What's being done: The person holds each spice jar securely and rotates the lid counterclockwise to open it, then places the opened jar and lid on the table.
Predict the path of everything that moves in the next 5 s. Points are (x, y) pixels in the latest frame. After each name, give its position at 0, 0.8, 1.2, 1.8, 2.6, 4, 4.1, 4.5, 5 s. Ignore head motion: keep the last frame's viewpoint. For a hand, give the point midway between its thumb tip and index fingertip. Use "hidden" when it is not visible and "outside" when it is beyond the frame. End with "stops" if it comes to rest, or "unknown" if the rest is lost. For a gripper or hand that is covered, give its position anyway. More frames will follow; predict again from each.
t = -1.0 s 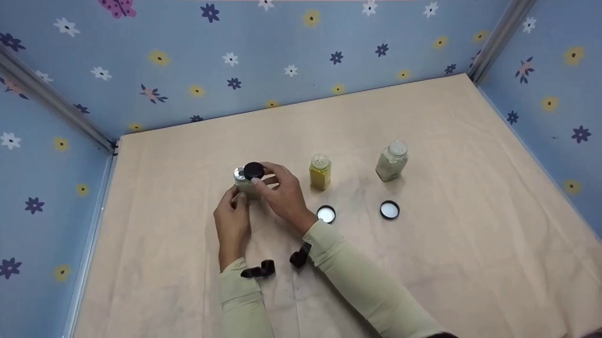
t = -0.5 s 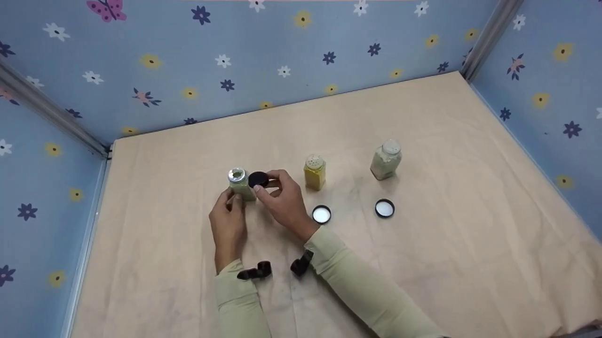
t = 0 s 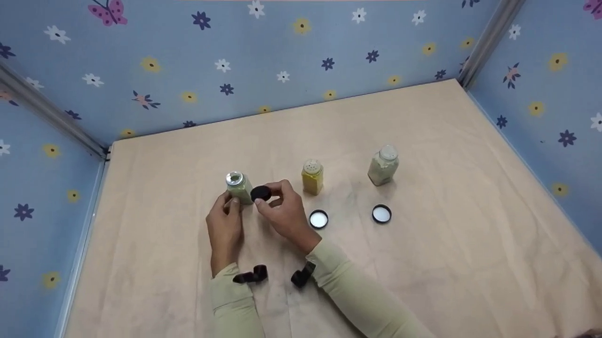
black jar lid with white lining: (261, 193) (263, 205) (258, 211) (256, 212) (259, 217) (255, 227) stops
right hand: (255, 190) (257, 203) (251, 208) (249, 207) (250, 211) (250, 220) (249, 219) (256, 214) (286, 207)

